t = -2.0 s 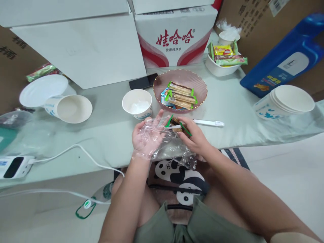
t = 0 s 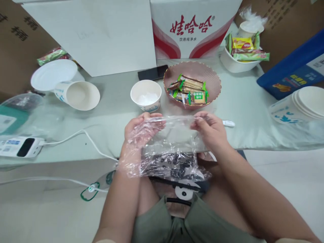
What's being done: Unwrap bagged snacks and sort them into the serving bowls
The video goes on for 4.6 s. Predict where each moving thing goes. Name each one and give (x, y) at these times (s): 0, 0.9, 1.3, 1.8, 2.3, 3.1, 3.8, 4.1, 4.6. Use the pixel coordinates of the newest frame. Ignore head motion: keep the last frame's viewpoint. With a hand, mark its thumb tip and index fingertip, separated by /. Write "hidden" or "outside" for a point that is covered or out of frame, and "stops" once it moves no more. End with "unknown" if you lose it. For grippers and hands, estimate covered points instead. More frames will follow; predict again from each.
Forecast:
clear plastic wrapper bag: (166, 150) (178, 146) (168, 138) (180, 138) (182, 136) (186, 140) (171, 136) (171, 146) (183, 133)
left hand: (148, 115)/(146, 124) (152, 114)/(150, 111) (147, 113)/(139, 113) (158, 122)/(156, 118) (155, 117)/(148, 119) (138, 109)/(141, 117) (152, 128)/(146, 119) (155, 140)/(154, 125) (182, 136)/(183, 127)
right hand: (193, 118)/(193, 118) (208, 113)/(207, 117) (205, 126)/(204, 109) (217, 119)/(221, 114) (210, 125)/(215, 117) (230, 127)/(230, 136) (217, 134)/(209, 135) (175, 143)/(170, 128) (184, 127)/(191, 129)

